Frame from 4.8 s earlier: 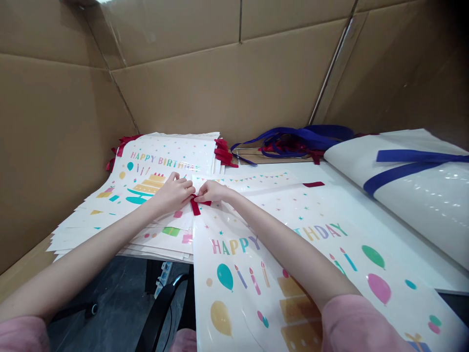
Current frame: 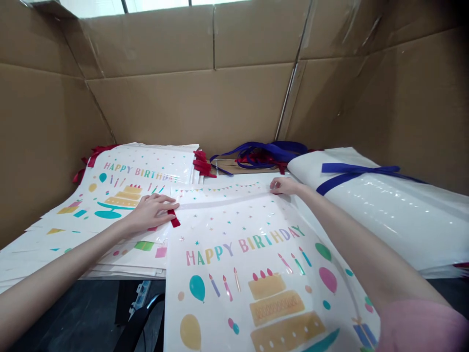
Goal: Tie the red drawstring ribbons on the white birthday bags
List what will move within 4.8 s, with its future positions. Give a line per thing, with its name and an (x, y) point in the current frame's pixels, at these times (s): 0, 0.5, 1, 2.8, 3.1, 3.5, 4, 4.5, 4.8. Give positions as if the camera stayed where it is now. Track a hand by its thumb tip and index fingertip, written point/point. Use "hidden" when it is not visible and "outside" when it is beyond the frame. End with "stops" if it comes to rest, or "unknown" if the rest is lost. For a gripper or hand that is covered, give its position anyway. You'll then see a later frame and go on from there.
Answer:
white birthday bag with red drawstring: (264, 278) (265, 277) (264, 276) (265, 277) (265, 276) (264, 277) (268, 277) (266, 254) (276, 252)
right hand: (271, 193)/(272, 190) (283, 190)/(282, 187) (279, 188)/(285, 186) (286, 188)/(286, 187) unknown

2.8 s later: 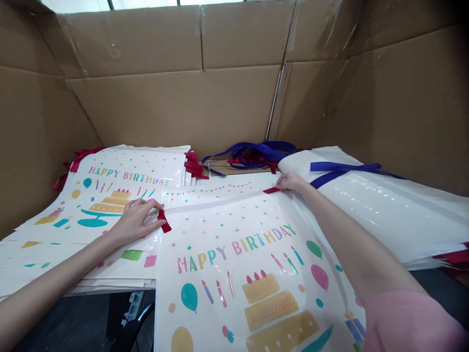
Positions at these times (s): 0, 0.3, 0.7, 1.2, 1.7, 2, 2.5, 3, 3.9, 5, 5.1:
white birthday bag with red drawstring: (258, 280) (258, 281) (259, 279) (262, 277) (260, 254) (269, 251) (262, 240) (262, 237) (295, 225) stops
white birthday bag with red drawstring: (122, 192) (122, 192) (122, 192) (122, 192) (122, 192) (122, 192) (122, 192) (122, 192) (143, 208) (238, 237) (237, 236)
left hand: (166, 220)/(162, 211) (166, 220)/(163, 211) (165, 221)/(165, 213) (172, 219)/(173, 205) (169, 220)/(171, 204) (170, 215)/(171, 205) (221, 219)/(220, 204) (221, 215)/(220, 201) (168, 228)/(175, 211) (152, 194)/(145, 204) (155, 195)/(147, 203)

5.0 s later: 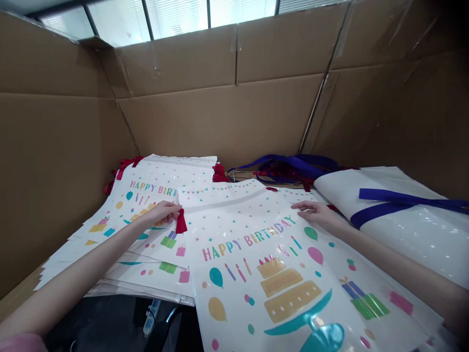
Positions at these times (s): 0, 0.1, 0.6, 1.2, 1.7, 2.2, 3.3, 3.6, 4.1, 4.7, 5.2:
white birthday bag with red drawstring: (269, 262) (268, 262) (261, 271) (263, 272) (264, 273) (265, 272) (264, 271) (265, 272) (264, 272) stops
left hand: (185, 208)/(178, 216) (187, 209)/(179, 215) (183, 210)/(180, 210) (177, 215)/(175, 204) (180, 212)/(177, 206) (185, 209)/(178, 215) (180, 211)/(181, 216) (180, 211)/(179, 217) (180, 212)/(179, 217) (183, 218)/(186, 203) (183, 218)/(186, 208)
right hand: (296, 214)/(292, 210) (296, 214)/(292, 210) (291, 221)/(291, 220) (181, 218)/(184, 222) (176, 223)/(182, 226) (178, 226)/(183, 227) (180, 227)/(183, 229) (179, 227)/(183, 229) (181, 231)/(187, 231) (179, 232)/(190, 230) (264, 178)/(264, 179)

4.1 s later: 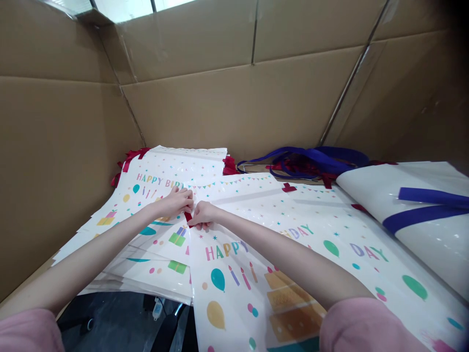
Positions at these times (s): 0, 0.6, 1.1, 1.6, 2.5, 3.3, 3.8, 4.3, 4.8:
left hand: (189, 206)/(188, 212) (192, 214)/(195, 197) (191, 213)/(195, 203) (191, 213)/(195, 202) (192, 212)/(195, 201) (187, 213)/(192, 212) (189, 213)/(192, 212) (190, 212)/(194, 205) (190, 213)/(194, 203)
right hand: (190, 228)/(197, 227) (188, 228)/(200, 227) (280, 172)/(278, 173) (294, 175)/(299, 183) (296, 181)/(299, 183) (293, 183)/(297, 184) stops

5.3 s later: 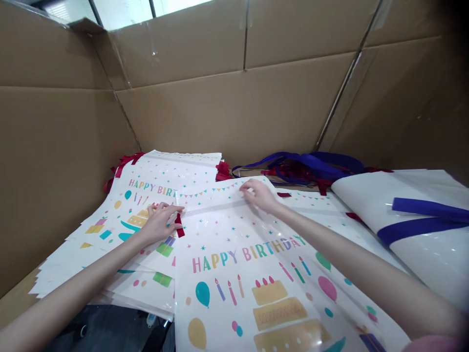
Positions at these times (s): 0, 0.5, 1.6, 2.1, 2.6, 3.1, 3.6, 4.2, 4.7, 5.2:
white birthday bag with red drawstring: (267, 284) (265, 284) (266, 283) (266, 284) (262, 290) (256, 293) (261, 288) (291, 284) (307, 291) (302, 292)
left hand: (182, 223)/(184, 210) (180, 224)/(185, 210) (190, 187)/(192, 192) (193, 196)/(191, 201) (189, 191)/(185, 191) (189, 194)/(184, 192) (211, 182)/(209, 180) (237, 185)/(236, 184) (240, 188)/(240, 188) (238, 190)/(238, 188)
right hand: (244, 191)/(240, 192) (187, 225)/(174, 225) (217, 185)/(219, 188) (226, 195)/(226, 197) (260, 191)/(256, 185) (265, 189)/(266, 187) (306, 189)/(302, 184) unknown

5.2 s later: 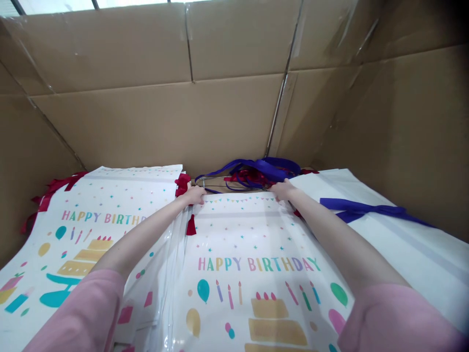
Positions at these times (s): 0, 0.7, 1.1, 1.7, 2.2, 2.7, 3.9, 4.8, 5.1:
white birthday bag with red drawstring: (267, 298) (260, 292) (261, 293) (266, 304) outside outside outside stops
white birthday bag with red drawstring: (103, 241) (103, 241) (103, 241) (103, 241) (103, 241) (103, 241) (120, 277) (205, 279) (208, 280)
left hand: (203, 203)/(203, 201) (201, 199)/(202, 200) (202, 200)/(202, 201) (209, 223)/(215, 217) (194, 349)/(210, 320) outside/(211, 328) (122, 340)/(144, 303) (112, 229)/(110, 234) (120, 231)/(118, 232)
right hand: (280, 200)/(272, 196) (281, 198)/(276, 197) (280, 198)/(276, 199) (256, 261)/(248, 248) outside outside (181, 204)/(190, 192) (218, 196)/(224, 186) (226, 198)/(230, 189)

